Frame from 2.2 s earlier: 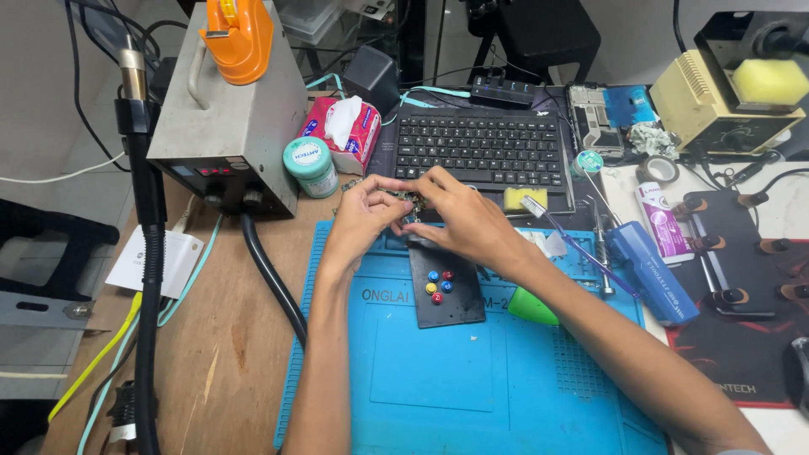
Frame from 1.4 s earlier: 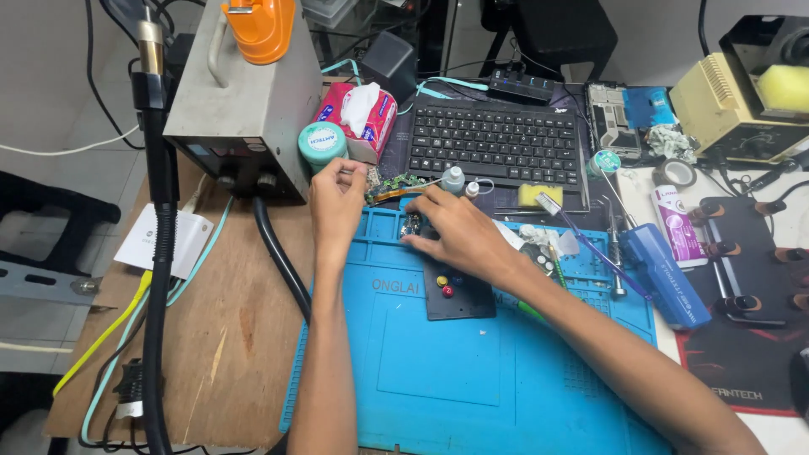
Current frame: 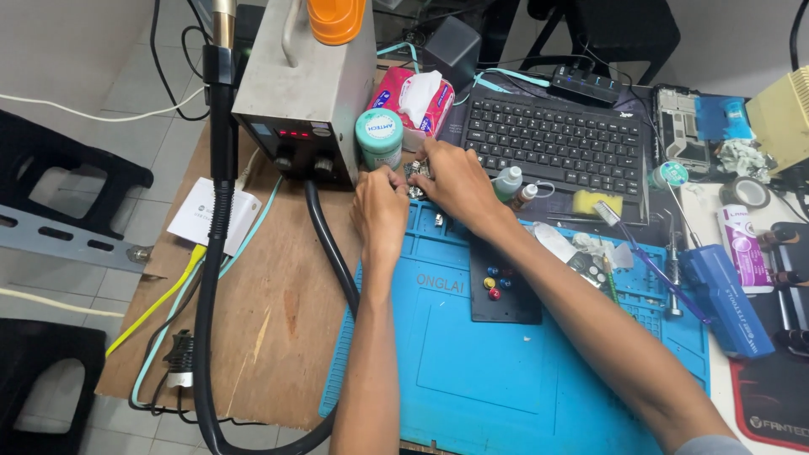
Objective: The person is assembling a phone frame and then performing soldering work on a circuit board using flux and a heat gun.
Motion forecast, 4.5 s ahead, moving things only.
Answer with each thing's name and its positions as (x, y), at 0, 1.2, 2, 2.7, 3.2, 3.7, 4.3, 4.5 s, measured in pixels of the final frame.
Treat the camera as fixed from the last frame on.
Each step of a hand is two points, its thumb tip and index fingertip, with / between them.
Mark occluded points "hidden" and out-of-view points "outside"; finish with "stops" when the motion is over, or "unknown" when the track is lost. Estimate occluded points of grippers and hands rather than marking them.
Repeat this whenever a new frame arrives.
orange flex ribbon cable: hidden hidden (443, 190) (454, 167) (462, 150) (466, 132) stops
small green circuit board with silver connectors: (416, 181) (458, 196) (451, 208) (447, 212) (447, 213) (446, 212) (445, 209) (442, 206)
squarish phone motherboard: (425, 171) (425, 171) (428, 171) (431, 172) (443, 172) (440, 175) stops
left hand: (399, 191)/(403, 192) (456, 203)/(459, 195) (437, 196)/(427, 185) (422, 161)/(423, 166) (424, 163)/(431, 150) (413, 165)/(418, 152) (411, 178)/(418, 160) (412, 190)/(409, 165)
right hand: (419, 179)/(420, 162) (469, 200)/(469, 207) (463, 217)/(464, 225) (462, 217)/(463, 224) (463, 219)/(464, 227) (463, 217)/(463, 224) (464, 216)/(458, 215) (464, 216)/(458, 210)

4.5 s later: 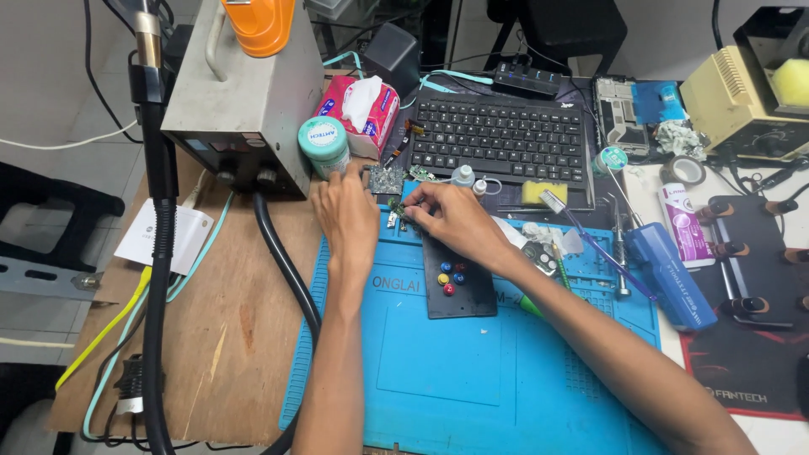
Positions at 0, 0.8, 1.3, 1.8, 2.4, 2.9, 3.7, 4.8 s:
orange flex ribbon cable: (410, 131) (410, 131) (410, 131) (410, 131) hidden hidden (462, 191) (483, 262)
squarish phone motherboard: (386, 179) (386, 179) (384, 170) (380, 172) (368, 170) (362, 165) hidden (386, 184)
left hand: (363, 193)/(359, 168) (365, 197)/(357, 168) (360, 188)/(365, 156) (357, 180)/(371, 157) (346, 177)/(358, 153) (345, 180)/(354, 154) (398, 185)/(405, 168) (487, 276)/(496, 265)
right hand: (412, 213)/(407, 208) (408, 216)/(404, 206) (409, 216)/(404, 206) (416, 204)/(409, 199) (393, 161)/(384, 160) (383, 161)/(375, 162) (479, 220)/(479, 199) (506, 279)/(511, 243)

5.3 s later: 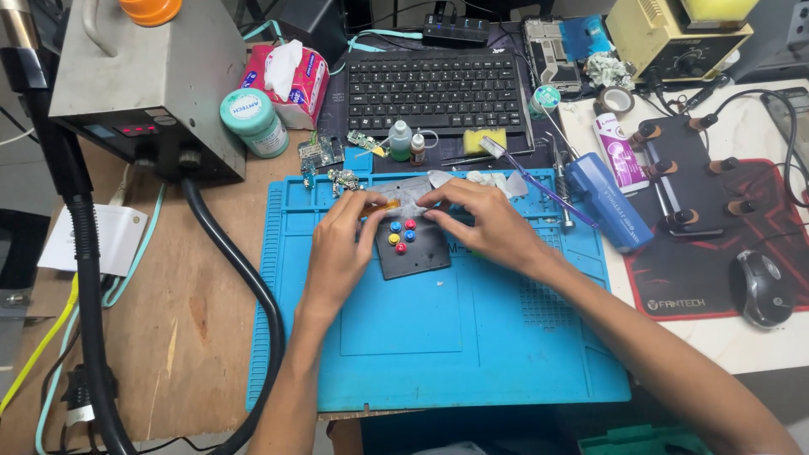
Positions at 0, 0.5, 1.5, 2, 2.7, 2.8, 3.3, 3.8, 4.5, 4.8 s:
orange flex ribbon cable: (393, 205) (408, 213) (454, 232) (453, 233) (447, 231) (448, 228) (452, 191) (475, 180) hidden hidden
left hand: (384, 212)/(388, 204) (409, 219)/(412, 210) (444, 234)/(452, 213) (442, 237)/(449, 214) (440, 238)/(447, 219) (441, 234)/(446, 217) (470, 192)/(473, 181) (471, 185)/(477, 168) (475, 194)/(486, 175) (475, 193)/(486, 175)
right hand: (428, 212)/(416, 201) (426, 196)/(416, 214) (464, 215)/(466, 238) (460, 222)/(458, 234) (453, 225)/(454, 235) (454, 219)/(453, 232) (478, 174)/(474, 197) (495, 173)/(473, 172) (481, 185)/(479, 190) (481, 184)/(480, 191)

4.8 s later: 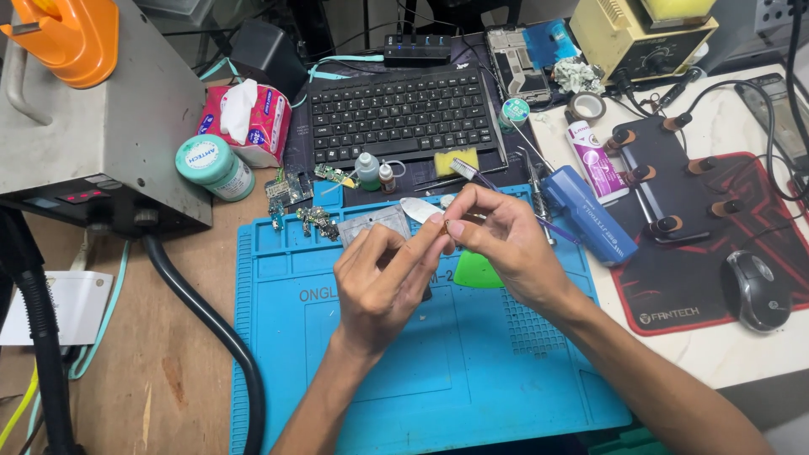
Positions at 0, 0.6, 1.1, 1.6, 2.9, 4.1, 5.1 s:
orange flex ribbon cable: hidden (442, 225) (389, 236) (346, 245) (353, 254) (348, 255) hidden
red magnetic holder pin: (379, 263) (379, 263) (379, 263) (379, 263) hidden (361, 247) hidden
left hand: (438, 236)/(445, 219) (438, 233)/(440, 216) (426, 229)/(429, 213) (351, 249)/(354, 237) (346, 258)/(354, 250) (362, 253)/(362, 244) (349, 253)/(372, 251)
right hand: (443, 228)/(444, 232) (452, 216)/(444, 227) (436, 216)/(434, 227) (406, 232)/(402, 231) (381, 254)/(373, 250) (401, 253)/(378, 247) (405, 249)/(385, 241)

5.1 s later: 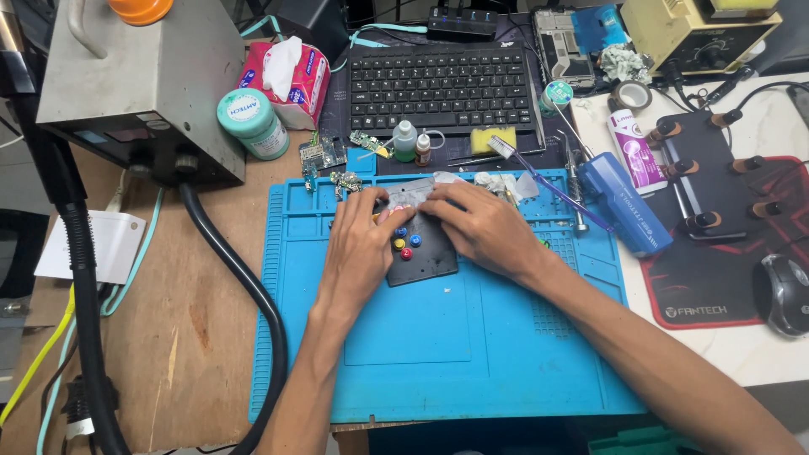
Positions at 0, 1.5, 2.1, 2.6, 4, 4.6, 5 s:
small amber flux bottle with white tip: (422, 149) (432, 226) (446, 218) (457, 194) (448, 197) stops
left hand: (390, 214)/(411, 216) (404, 211)/(410, 206) (384, 196)/(391, 180) (378, 211)/(373, 190) (389, 228)/(412, 223) stops
right hand: (442, 217)/(425, 207) (428, 238)/(419, 216) (436, 227)/(438, 192) (452, 204)/(447, 180) (439, 206)/(439, 187) stops

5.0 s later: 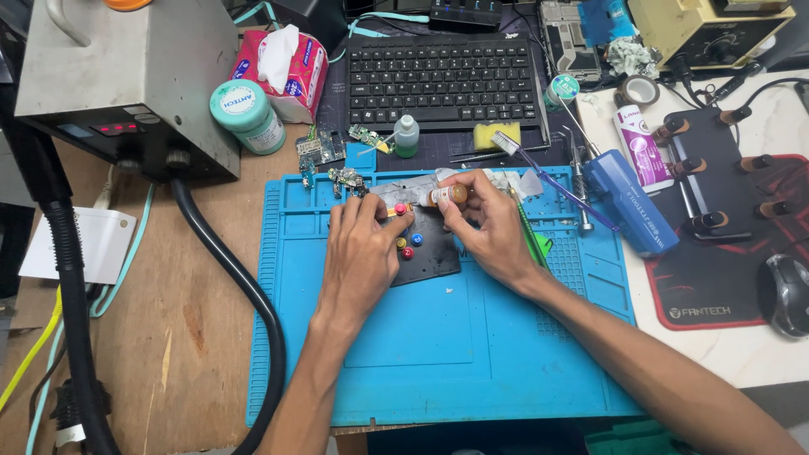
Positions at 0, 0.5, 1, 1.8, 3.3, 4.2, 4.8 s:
small amber flux bottle with white tip: (447, 195) (449, 195) (448, 196) (448, 198) (370, 190) stops
blue magnetic holder pin: (416, 239) (416, 239) (416, 239) (416, 239) (414, 240) (419, 222) (416, 213)
left hand: (388, 228)/(411, 223) (388, 228)/(411, 222) (386, 228)/(410, 223) (385, 228)/(410, 223) (377, 197)/(371, 180) stops
right hand: (441, 204)/(440, 186) (442, 206)/(440, 187) (443, 206)/(441, 189) (443, 208)/(441, 190) (419, 248)/(415, 236) (420, 230)/(422, 224) (419, 218)/(418, 211)

